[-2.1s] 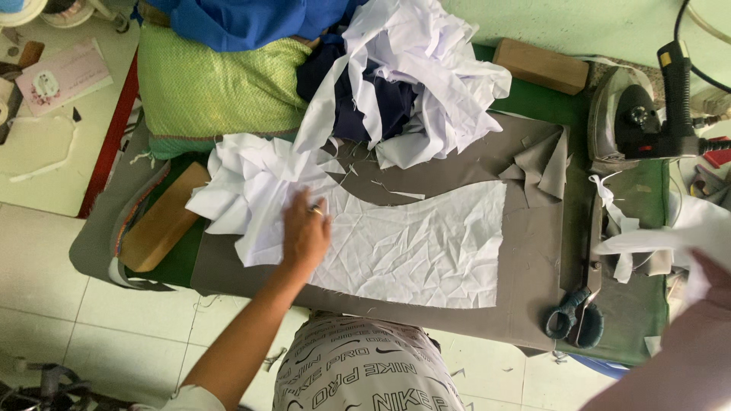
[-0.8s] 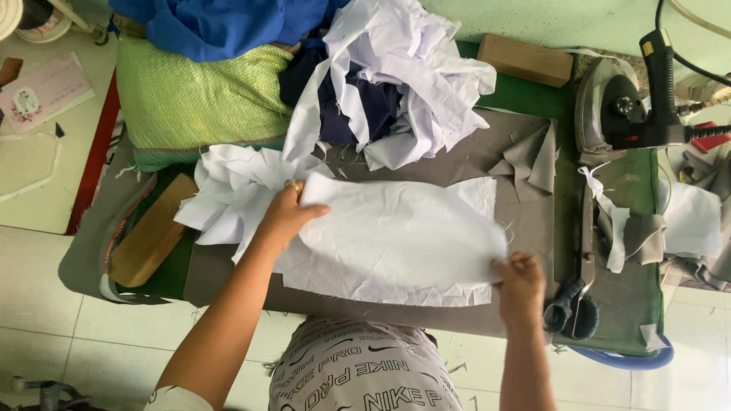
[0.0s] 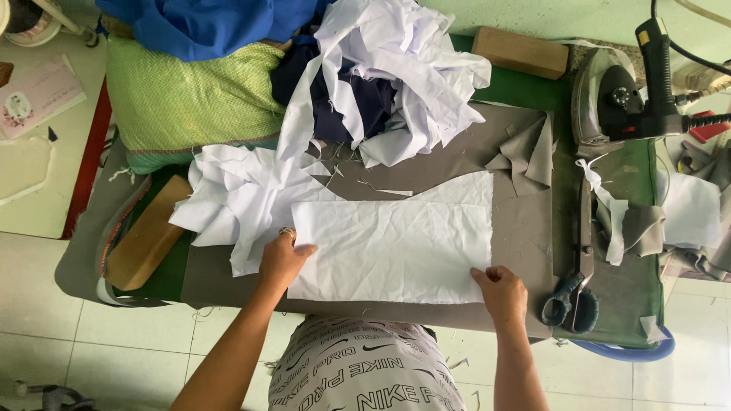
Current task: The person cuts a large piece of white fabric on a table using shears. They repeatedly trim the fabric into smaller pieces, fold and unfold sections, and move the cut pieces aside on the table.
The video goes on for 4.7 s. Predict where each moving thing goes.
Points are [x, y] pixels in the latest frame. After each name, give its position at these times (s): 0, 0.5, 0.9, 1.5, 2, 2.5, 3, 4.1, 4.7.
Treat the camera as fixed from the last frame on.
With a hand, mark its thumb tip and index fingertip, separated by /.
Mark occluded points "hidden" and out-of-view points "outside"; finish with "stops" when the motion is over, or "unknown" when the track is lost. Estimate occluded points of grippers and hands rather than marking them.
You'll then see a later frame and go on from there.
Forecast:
left hand: [313, 252]/[297, 253] [306, 242]/[294, 247] [307, 248]/[290, 250] [304, 253]/[290, 254] stops

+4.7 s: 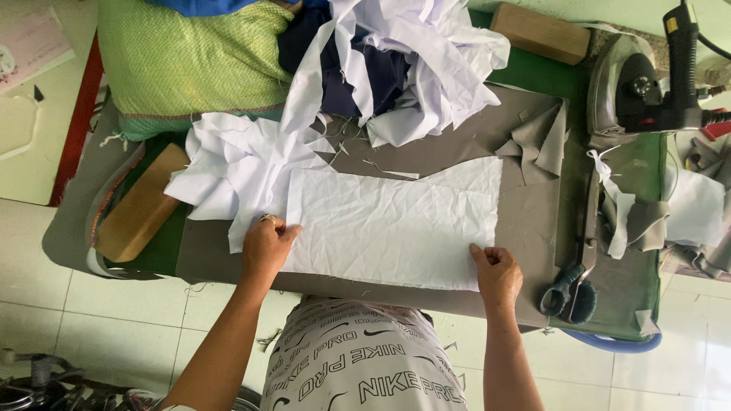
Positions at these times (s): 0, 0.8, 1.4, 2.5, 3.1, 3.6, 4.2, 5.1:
smooth white rectangular fabric piece: [388, 231] [339, 274] [430, 259] [437, 251] [434, 251] [434, 251] [428, 248] [428, 248]
left hand: [301, 235]/[287, 239] [247, 284]/[240, 284] [420, 225]/[426, 221] [390, 226]/[392, 205] [405, 275]/[405, 233] [401, 278]/[402, 234] [411, 275]/[410, 227] [413, 258]/[407, 213]
right hand: [474, 253]/[484, 260] [422, 317]/[430, 322] [454, 372]/[459, 378] [468, 291]/[475, 313] [470, 292]/[474, 307] [473, 301]/[483, 305] [422, 252]/[456, 222] [557, 308]/[581, 291]

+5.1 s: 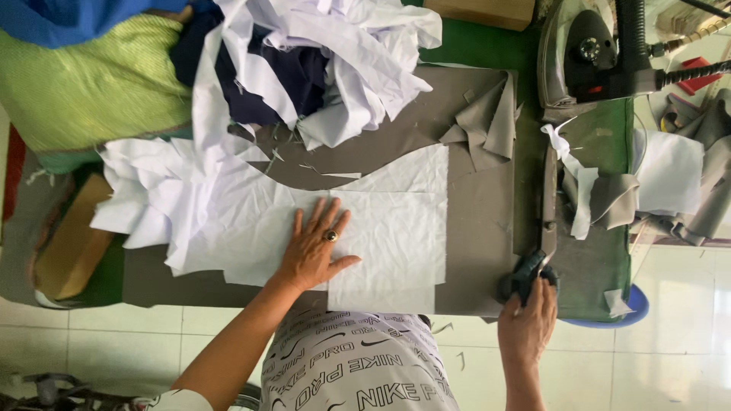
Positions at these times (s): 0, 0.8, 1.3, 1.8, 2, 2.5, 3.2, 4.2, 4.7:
large shears with teal handles: [546, 242] [483, 327] [442, 382] [435, 361] [435, 345] [433, 322] [435, 283] [497, 191] [474, 186]
left hand: [358, 265]/[348, 218] [437, 248]/[439, 212] [422, 275]/[427, 240] [427, 280]/[430, 239] [425, 278]/[429, 240] [425, 279]/[428, 239] [424, 277]/[427, 238] [424, 239]/[385, 212] [425, 236]/[384, 210]

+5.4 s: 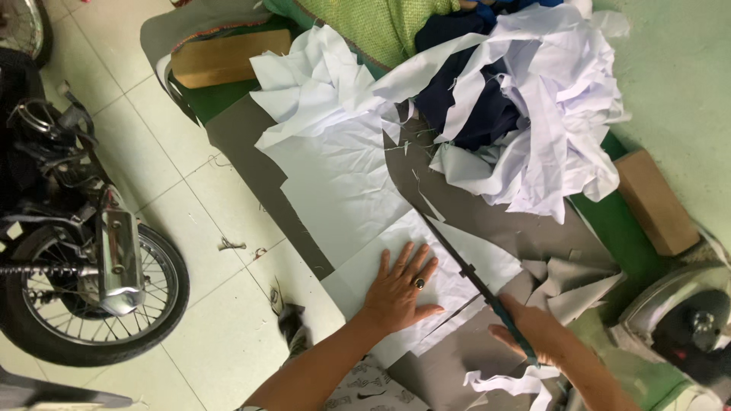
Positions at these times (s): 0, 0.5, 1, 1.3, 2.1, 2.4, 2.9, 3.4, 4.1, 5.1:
smooth white rectangular fabric piece: [394, 282] [394, 282] [394, 282] [394, 282] [394, 282] [394, 282] [394, 282] [394, 282] [400, 296] [420, 351]
large wrinkled white fabric with curved edge: [340, 192] [340, 192] [340, 192] [340, 192] [340, 192] [340, 192] [348, 155] [351, 101] stops
large shears with teal handles: [480, 285] [429, 361] [340, 327] [274, 303] [319, 271] [324, 262] [329, 261] [472, 374] [504, 348] [508, 339]
left hand: [441, 315]/[436, 264] [390, 235]/[412, 222] [342, 249]/[350, 246] [324, 260]/[334, 252] [327, 257]/[328, 257] [328, 256]/[331, 254] [347, 124]/[353, 122] [397, 222]/[395, 206] [413, 246]/[419, 231] [373, 329]/[367, 324]
right hand: [493, 335]/[498, 311] [434, 383]/[419, 383] unknown

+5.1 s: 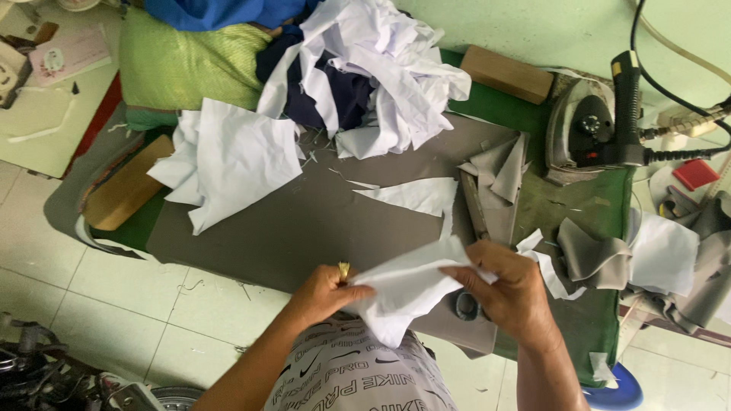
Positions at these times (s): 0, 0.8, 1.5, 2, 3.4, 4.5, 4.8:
smooth white rectangular fabric piece: [411, 285] [299, 229] [284, 237] [284, 237] [290, 240] [284, 234] [301, 236]
wrinkled white square fabric piece: hidden [386, 229] [388, 252] [390, 249] [362, 258] stops
left hand: [370, 298]/[364, 300] [232, 257]/[240, 254] [343, 237]/[336, 226] [356, 243]/[350, 243] [236, 248]/[217, 239] [233, 231]/[217, 201] [245, 227]/[234, 203]
right hand: [449, 277]/[458, 277] [409, 284]/[389, 279] [436, 248]/[445, 236] [420, 244]/[431, 242] [398, 264]/[407, 264] [384, 277]/[407, 272] [387, 283]/[400, 288]

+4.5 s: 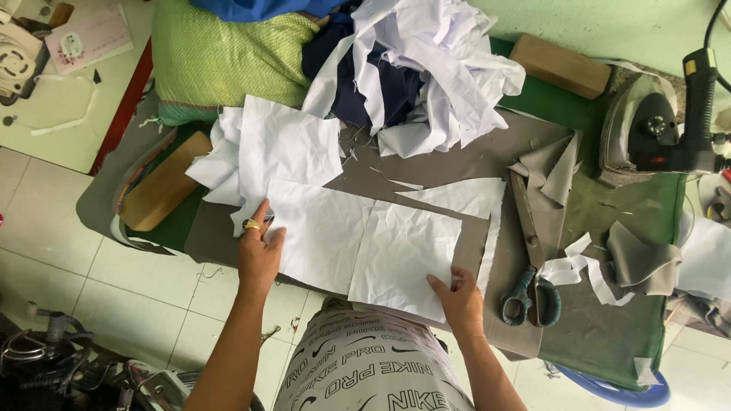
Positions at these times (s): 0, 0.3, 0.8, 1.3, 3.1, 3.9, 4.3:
smooth white rectangular fabric piece: [331, 240] [347, 241] [403, 259] [419, 268] hidden hidden hidden
curled gray fabric scrap: [643, 260] [643, 260] [643, 260] [643, 260] outside outside hidden
pointed folded gray fabric scrap: [549, 169] [549, 169] [549, 169] [549, 169] [549, 169] [700, 229] hidden
left hand: [281, 237]/[263, 205] [293, 232]/[279, 206] [362, 251]/[355, 238] [408, 287]/[408, 284] [432, 273]/[421, 233] [422, 271]/[416, 238] [420, 270]/[415, 238]
right hand: [430, 283]/[451, 277] [434, 289]/[446, 295] [460, 272]/[450, 293] [436, 294]/[438, 278] [698, 283]/[705, 288] outside unknown

